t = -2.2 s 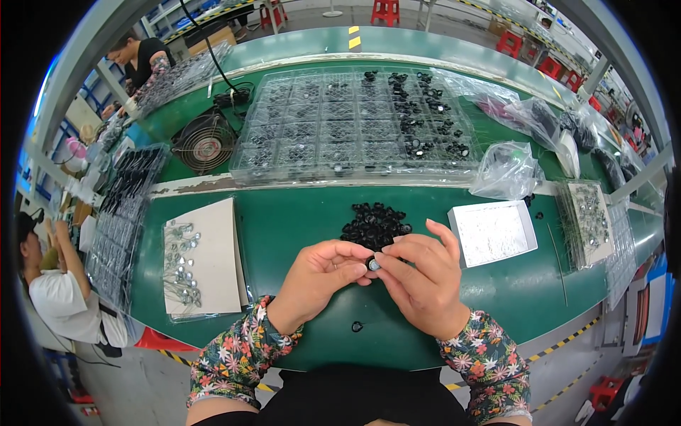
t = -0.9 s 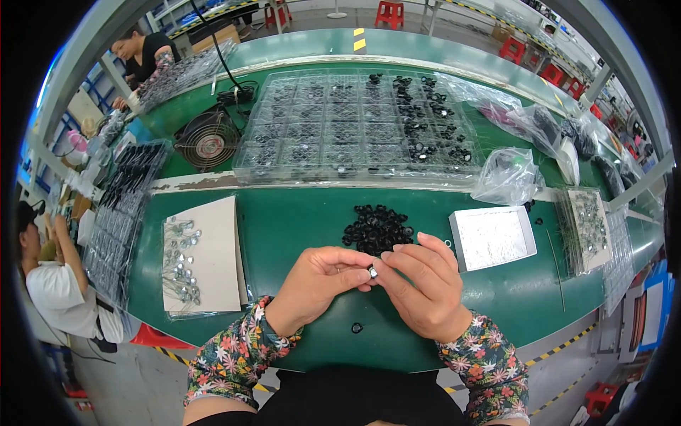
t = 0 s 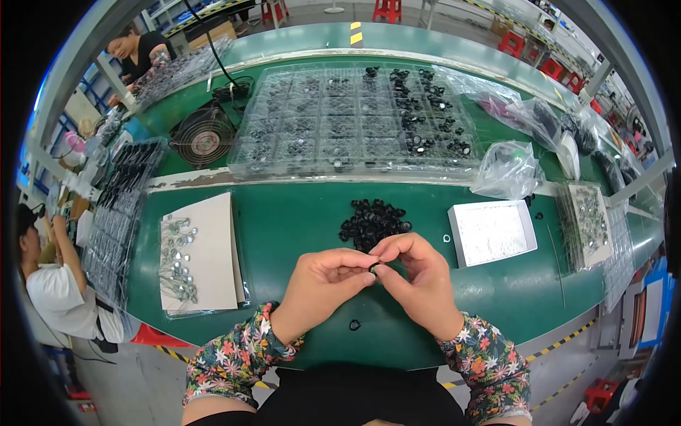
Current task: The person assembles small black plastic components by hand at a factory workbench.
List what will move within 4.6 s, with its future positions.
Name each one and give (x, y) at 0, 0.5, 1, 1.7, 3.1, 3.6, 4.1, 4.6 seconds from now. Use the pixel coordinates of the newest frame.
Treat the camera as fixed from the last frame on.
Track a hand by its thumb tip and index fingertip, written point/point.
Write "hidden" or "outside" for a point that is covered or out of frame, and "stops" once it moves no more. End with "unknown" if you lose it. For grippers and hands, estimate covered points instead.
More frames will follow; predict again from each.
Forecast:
black earphone shell with wired silver driver: (375, 267) (371, 260) (379, 265) (377, 266) (362, 258) (346, 255) (353, 306) (359, 316)
left hand: (372, 277)/(381, 262) (368, 268)/(376, 251) (379, 270)/(383, 263) (376, 271)/(382, 264) (362, 268)/(372, 245) (346, 263)/(354, 247) (354, 316)/(361, 301) (358, 324)/(365, 309)
right hand: (381, 269)/(389, 260) (381, 267)/(390, 256) (384, 269)/(393, 265) (386, 269)/(394, 264) (390, 267)/(386, 259) (409, 277)/(404, 270) (417, 319)/(417, 314) (399, 321)/(386, 302)

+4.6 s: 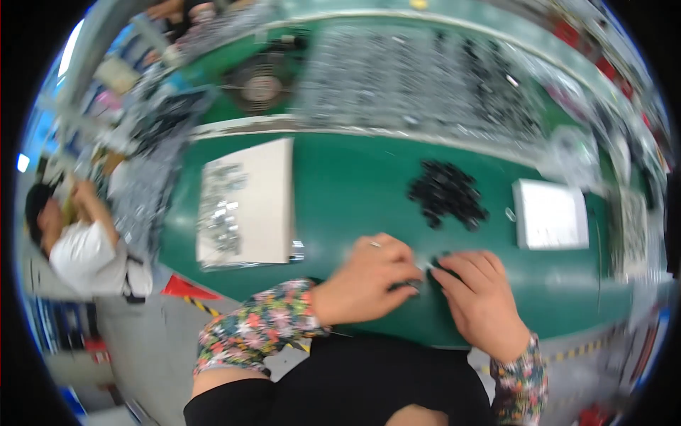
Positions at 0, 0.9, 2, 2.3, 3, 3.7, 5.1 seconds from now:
small bunch of wired silver drivers: hidden (243, 182) (249, 167) (322, 190) (388, 233) (390, 233) hidden
round silver driver with thin wires: hidden hidden hidden hidden (270, 195) (332, 194) hidden
left hand: (414, 293)/(424, 278) (246, 193)/(248, 165) (242, 170)/(247, 159) (309, 188)/(318, 175) (342, 216)/(351, 200) (327, 203)/(337, 188) (398, 224)/(416, 200)
right hand: (458, 295)/(449, 273) (438, 283)/(433, 271) (432, 286)/(431, 277) (433, 280)/(431, 270) (413, 250)/(409, 236) (411, 242)/(409, 233) (420, 227)/(417, 224)

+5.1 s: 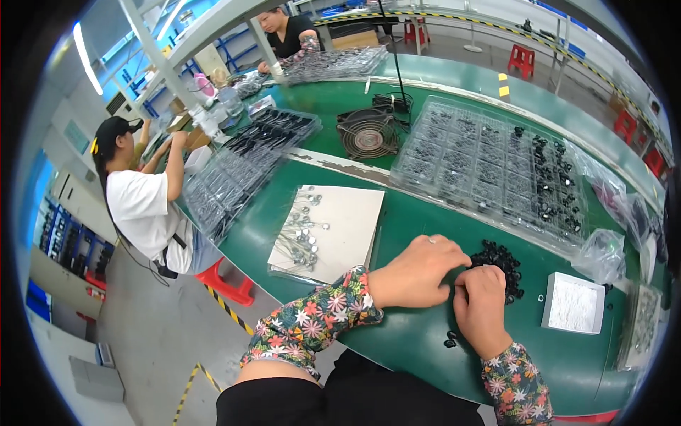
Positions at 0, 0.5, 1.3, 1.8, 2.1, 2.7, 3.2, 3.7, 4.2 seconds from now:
small white adhesive ring with backing: hidden (471, 270) (474, 274) (476, 276) (471, 270) (476, 280) (475, 275) (505, 271) hidden
left hand: (450, 282)/(469, 265) (453, 271)/(468, 261) (473, 295)/(485, 284) (467, 281)/(475, 270) (464, 270)/(474, 264) (470, 280)/(476, 276) (469, 282)/(476, 273) (469, 281)/(480, 271) (466, 277)/(479, 271)
right hand: (466, 288)/(466, 284) (477, 276)/(485, 270) (486, 285)/(498, 274) (483, 288)/(491, 276) (483, 290)/(490, 277) (483, 294)/(489, 285) (480, 291)/(488, 284) (516, 278)/(523, 276) (581, 294)/(582, 295)

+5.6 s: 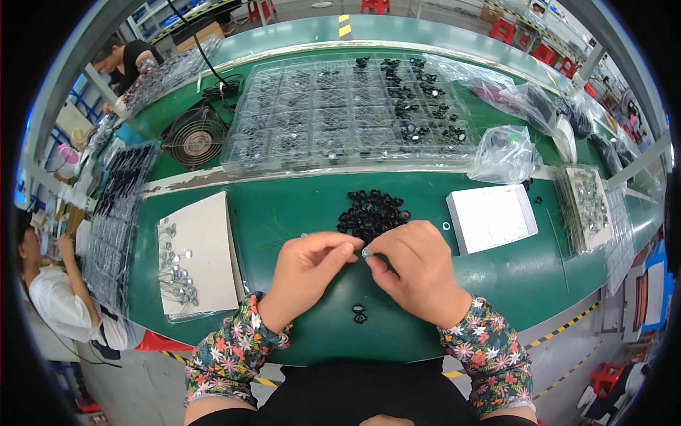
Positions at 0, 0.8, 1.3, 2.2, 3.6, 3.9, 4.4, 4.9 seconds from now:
round silver driver with thin wires: (366, 252) (392, 240) (376, 252) (373, 253) (368, 251) (371, 255) (369, 257) (366, 250)
left hand: (354, 248)/(363, 243) (367, 254)/(371, 246) (359, 252)/(372, 234) (366, 260)/(376, 241) (361, 257)/(369, 241) (366, 263)/(374, 248) (368, 267)/(375, 252) (362, 256)/(370, 241)
right hand: (383, 258)/(383, 248) (405, 248)/(411, 237) (386, 260)/(391, 245) (387, 260)/(392, 250) (379, 256)/(387, 245) (376, 258)/(386, 244) (375, 257)/(385, 244) (380, 256)/(391, 248)

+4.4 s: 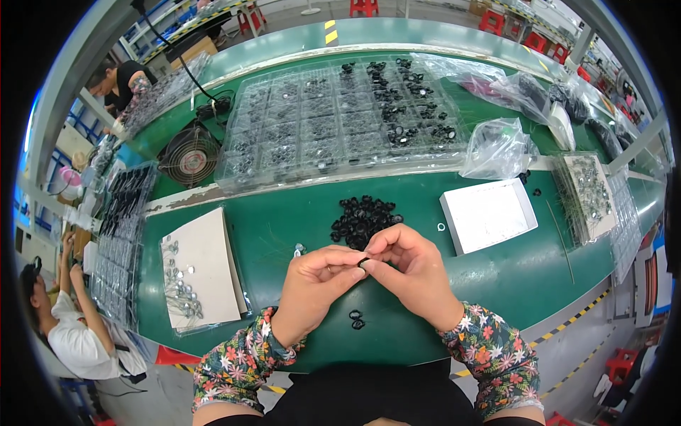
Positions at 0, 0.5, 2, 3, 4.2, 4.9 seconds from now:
round silver driver with thin wires: (364, 264) (361, 258) (358, 260) (356, 279) (358, 311) (358, 311)
black plastic earphone shell: (364, 263) (361, 258) (359, 260) (358, 279) (359, 312) (359, 312)
left hand: (363, 274)/(369, 259) (356, 264)/(363, 249) (362, 272)/(367, 251) (358, 287)/(365, 272) (317, 291)/(320, 274) (325, 287)/(327, 278)
right hand: (368, 264)/(377, 251) (374, 262)/(384, 254) (378, 266)/(379, 258) (422, 287)/(422, 280) (456, 230)/(452, 221) (507, 205)/(509, 207)

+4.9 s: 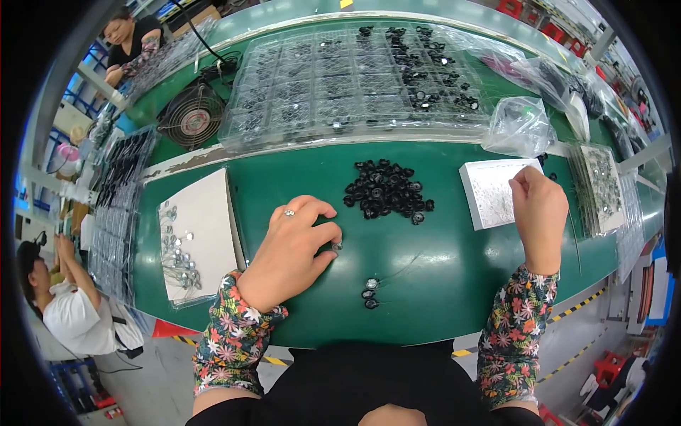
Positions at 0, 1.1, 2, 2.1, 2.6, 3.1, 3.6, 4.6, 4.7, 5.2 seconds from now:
round silver driver with thin wires: (336, 245) (344, 231) (351, 244) (352, 240) (350, 233) (353, 236) (353, 238) (375, 234) (384, 229) (473, 172)
left hand: (333, 256)/(337, 246) (341, 234)/(347, 222) (347, 243)/(354, 237) (345, 239)/(355, 232) (341, 230)/(356, 225) (343, 233)/(359, 228) (344, 228)/(355, 233) (357, 239)/(378, 232) (364, 239)/(379, 227) (424, 215)/(426, 201)
right hand: (525, 184)/(527, 187) (354, 240)/(365, 231) (364, 247)/(365, 238) (365, 247)/(367, 237) (371, 248)/(370, 235) (374, 246)/(372, 236) (444, 195)/(448, 192) (393, 240)/(398, 231) (404, 235)/(410, 226) (480, 184)/(493, 175)

